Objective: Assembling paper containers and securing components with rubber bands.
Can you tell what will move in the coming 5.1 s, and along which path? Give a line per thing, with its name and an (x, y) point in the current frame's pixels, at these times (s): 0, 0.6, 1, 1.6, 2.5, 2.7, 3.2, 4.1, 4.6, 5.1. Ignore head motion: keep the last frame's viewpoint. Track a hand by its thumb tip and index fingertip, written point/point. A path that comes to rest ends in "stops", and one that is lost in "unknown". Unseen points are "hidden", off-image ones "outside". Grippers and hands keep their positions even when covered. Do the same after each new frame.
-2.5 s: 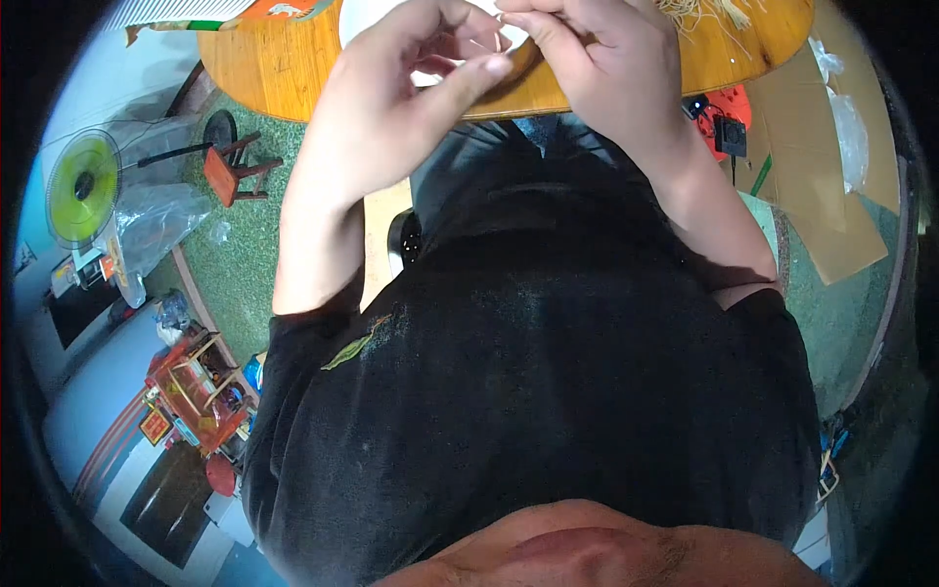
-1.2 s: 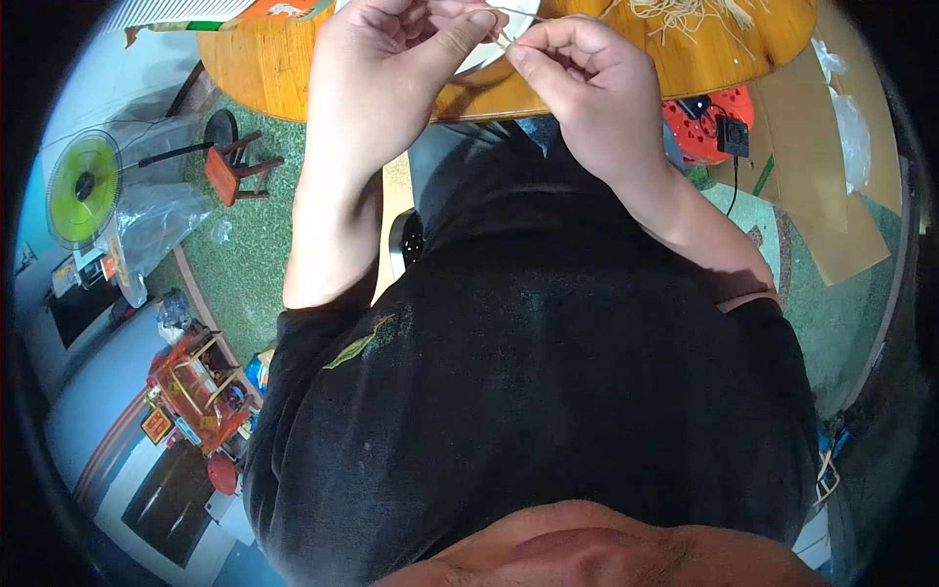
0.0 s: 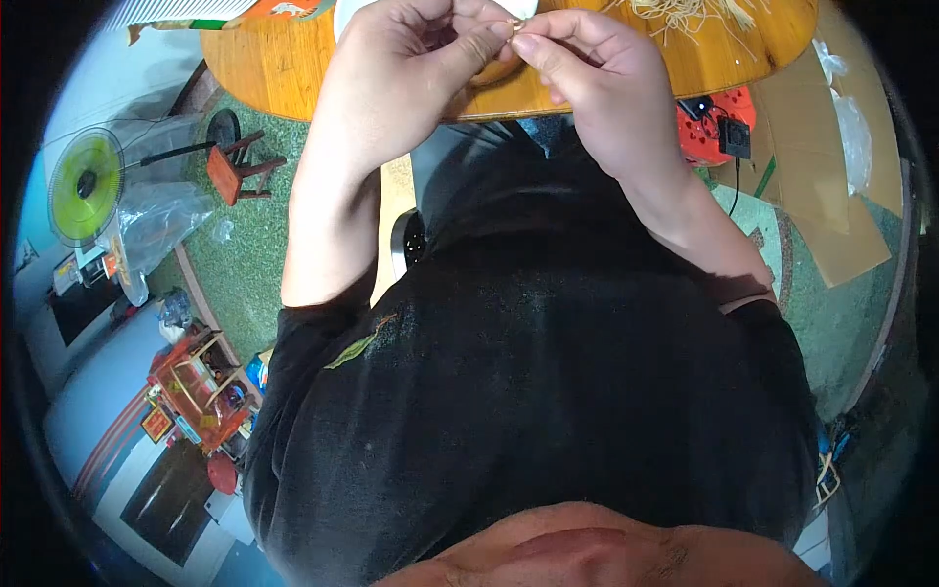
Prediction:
orange paper bucket with white interior: (440, 35) (439, 38) (434, 39) (455, 36) (469, 30) (473, 10) (473, 10) (473, 10) (382, 14) (369, 8)
beige string: (516, 26) (516, 27) (510, 34) (530, 29) (561, 105) (570, 86) (556, 131) (528, 61) outside outside
left hand: (504, 32)/(509, 34) (511, 30)/(520, 22) (511, 20)/(509, 12) (497, 23)/(516, 20) (509, 35)/(492, 41) (503, 28)/(498, 14) (517, 96)/(511, 87) (328, 106)/(311, 104) (405, 98)/(423, 67) (470, 48)/(452, 14)
right hand: (524, 39)/(521, 45) (534, 18)/(520, 30) (524, 34)/(531, 41) (530, 39)/(537, 32) (558, 124)/(571, 120) (577, 94)/(584, 87) (559, 140)/(568, 136) (679, 59)/(656, 60) outside outside

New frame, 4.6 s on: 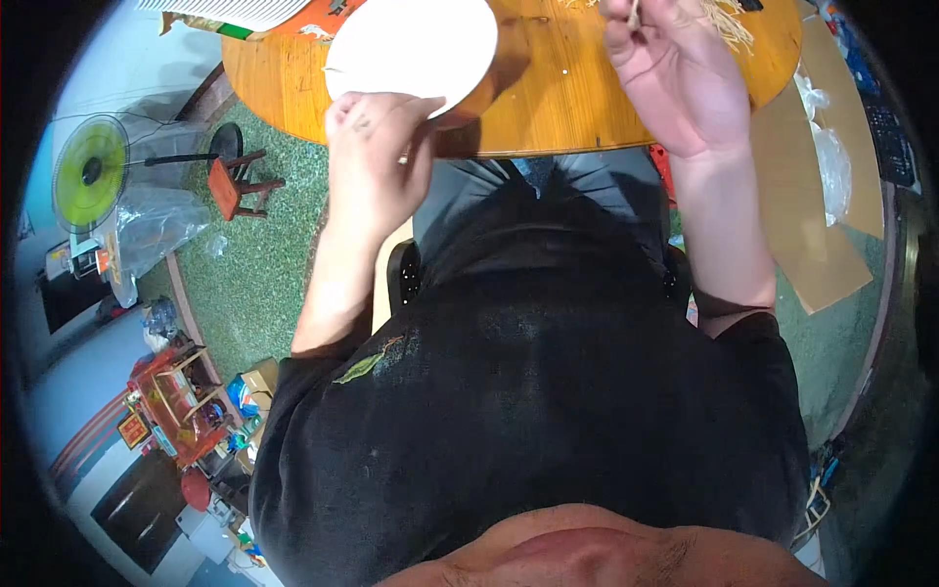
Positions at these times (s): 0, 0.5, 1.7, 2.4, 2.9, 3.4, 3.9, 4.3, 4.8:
orange paper bucket with white interior: (414, 51) (404, 44) (436, 59) (452, 76) (451, 77) (447, 82) (457, 81) stops
beige string: (634, 15) (520, 33) (518, 79) (500, 76) (492, 77) (488, 80) (494, 82) stops
left hand: (420, 130)/(441, 103) (483, 90)/(470, 58) (510, 84)/(505, 77) (455, 69)/(462, 62) (457, 71)/(466, 62) (459, 81)/(468, 80) (472, 72)/(478, 80) (471, 73)/(481, 76) (469, 86)/(486, 84)
right hand: outside (585, 39)/(582, 24) (530, 86)/(517, 79) (517, 76)/(526, 74) (506, 79)/(513, 75) (500, 83)/(512, 77) (507, 87)/(519, 83) stops

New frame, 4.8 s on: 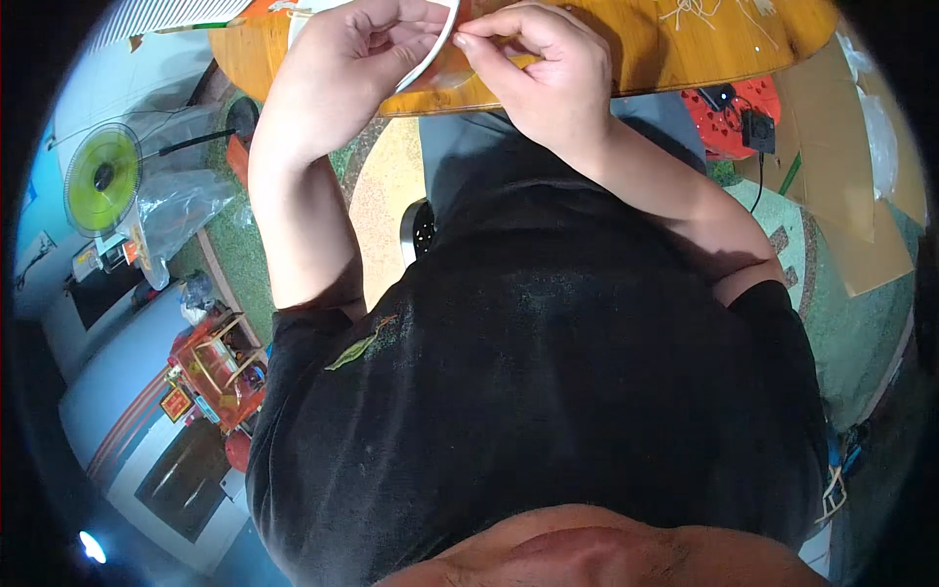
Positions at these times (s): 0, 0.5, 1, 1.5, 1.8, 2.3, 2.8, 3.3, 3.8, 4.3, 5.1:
orange paper bucket with white interior: (408, 35) (408, 39) (383, 33) (364, 39) (365, 46) (372, 42) (380, 37) (380, 37) (387, 50) (397, 47) (416, 56)
beige string: (458, 32) (462, 41) (473, 14) (443, 23) (437, 30) (444, 25) (468, 20) (473, 21) (482, 41) (474, 28) (471, 35)
left hand: (433, 37)/(454, 31) (433, 43)/(441, 47) (434, 42)/(430, 25) (419, 26)/(416, 5) (417, 39)/(413, 35) (430, 31)/(429, 20) (464, 47)/(445, 19) (458, 52)/(460, 23) (476, 54)/(477, 39) (456, 23)/(463, 36) (444, 9)/(454, 3)
right hand: (469, 34)/(486, 26) (469, 42)/(487, 35) outside (473, 15)/outside (458, 27)/(473, 6) (470, 28)/(484, 12) (485, 16)/outside (489, 30)/outside (515, 40)/(531, 10) (502, 46)/(505, 23) (532, 37)/(536, 26)

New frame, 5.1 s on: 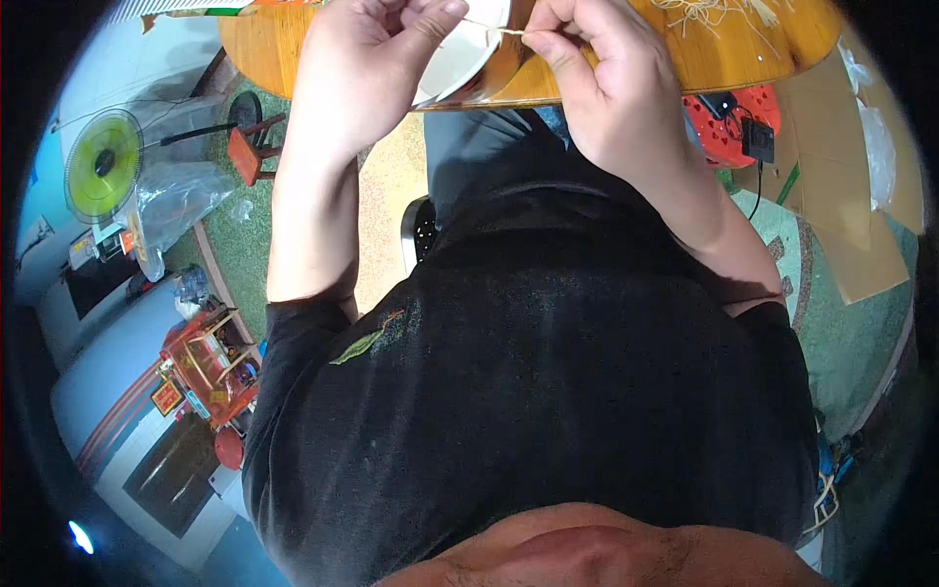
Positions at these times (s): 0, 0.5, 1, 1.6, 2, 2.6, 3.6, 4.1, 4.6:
orange paper bucket with white interior: (440, 44) (446, 36) (445, 39) (422, 41) (430, 44) (447, 56) (438, 64) (433, 61) (439, 67)
beige string: (496, 28) (484, 43) (480, 46) (462, 34) (477, 25) (524, 15) (545, 39) stops
left hand: (471, 2)/outside outside (461, 10)/outside (450, 12)/outside outside (504, 14)/outside (526, 49)/(522, 36) (529, 47)/(520, 20) (528, 52)/(515, 24)
right hand: (554, 34)/(559, 23) (528, 74)/(524, 67) (499, 79)/(494, 73) (491, 29)/(494, 32) (505, 35)/(497, 42) (544, 26)/(533, 39) (558, 23)/(537, 37) (564, 24)/(546, 36) (563, 51)/(559, 52)

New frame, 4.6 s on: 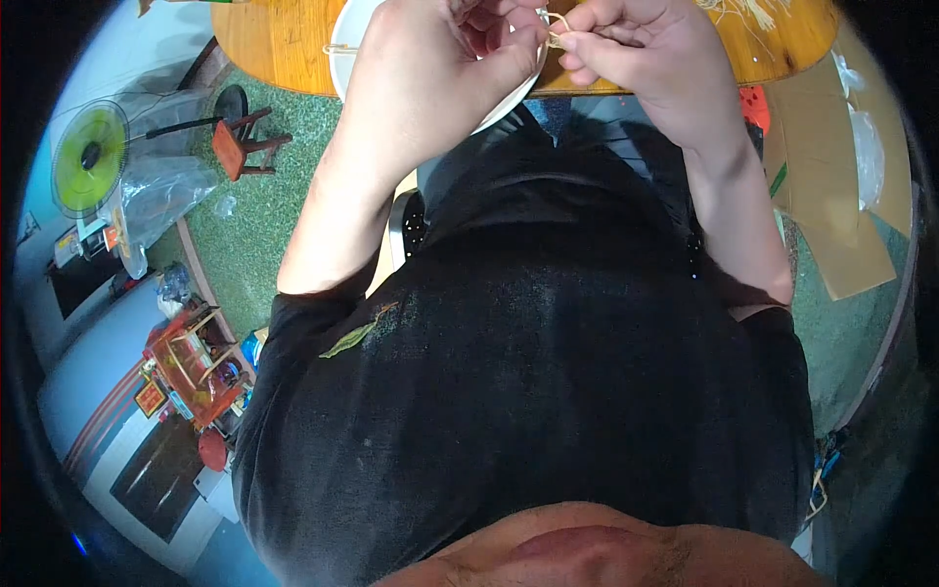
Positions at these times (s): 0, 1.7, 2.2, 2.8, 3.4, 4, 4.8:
orange paper bucket with white interior: (443, 50) (451, 6) outside hidden hidden hidden hidden
beige string: (556, 29) (571, 59) outside outside hidden hidden hidden
left hand: (535, 38)/(524, 10) (556, 118)/(547, 32) (507, 84)/(492, 38) outside unknown
right hand: (568, 40)/(564, 41) (607, 64)/(615, 52) (711, 171)/(699, 8) unknown

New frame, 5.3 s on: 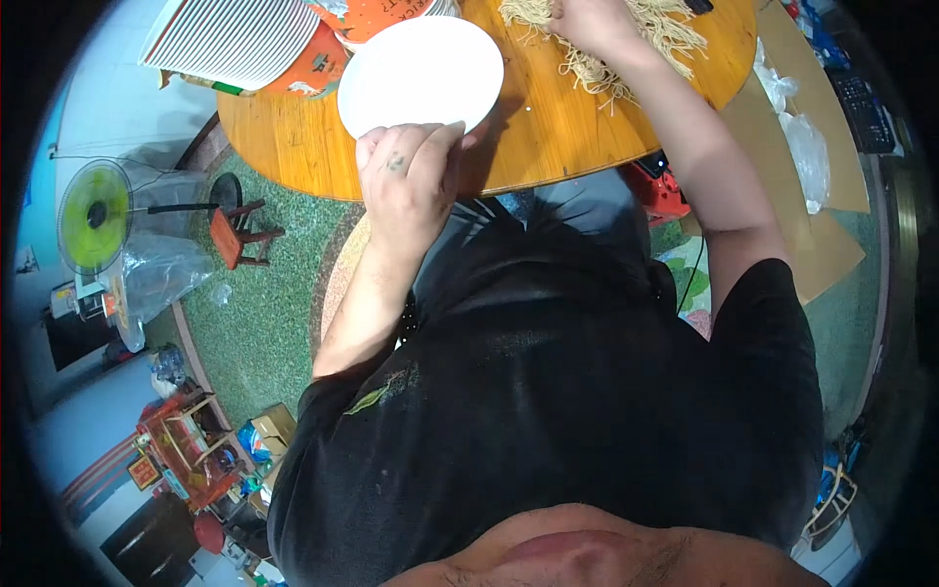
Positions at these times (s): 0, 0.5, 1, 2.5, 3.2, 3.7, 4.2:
orange paper bucket with white interior: (421, 88) (411, 86) (413, 110) (413, 110) (416, 129) (434, 143) (436, 147)
beige string: hidden (559, 31) (571, 40) (544, 142) (481, 156) (474, 147) (468, 142)
left hand: (457, 146)/(459, 129) (442, 159)/(418, 138) (497, 209)/(482, 174) (464, 209)/(467, 203) (418, 144)/(416, 132) (442, 153)/(439, 130) (455, 155)/(452, 135)
right hand: (567, 20)/(572, 17) (566, 25)/(569, 23) (571, 42)/(575, 39) (479, 215)/(481, 211) (490, 159)/(492, 156) (484, 154)/(498, 152) (479, 144)/(492, 143)

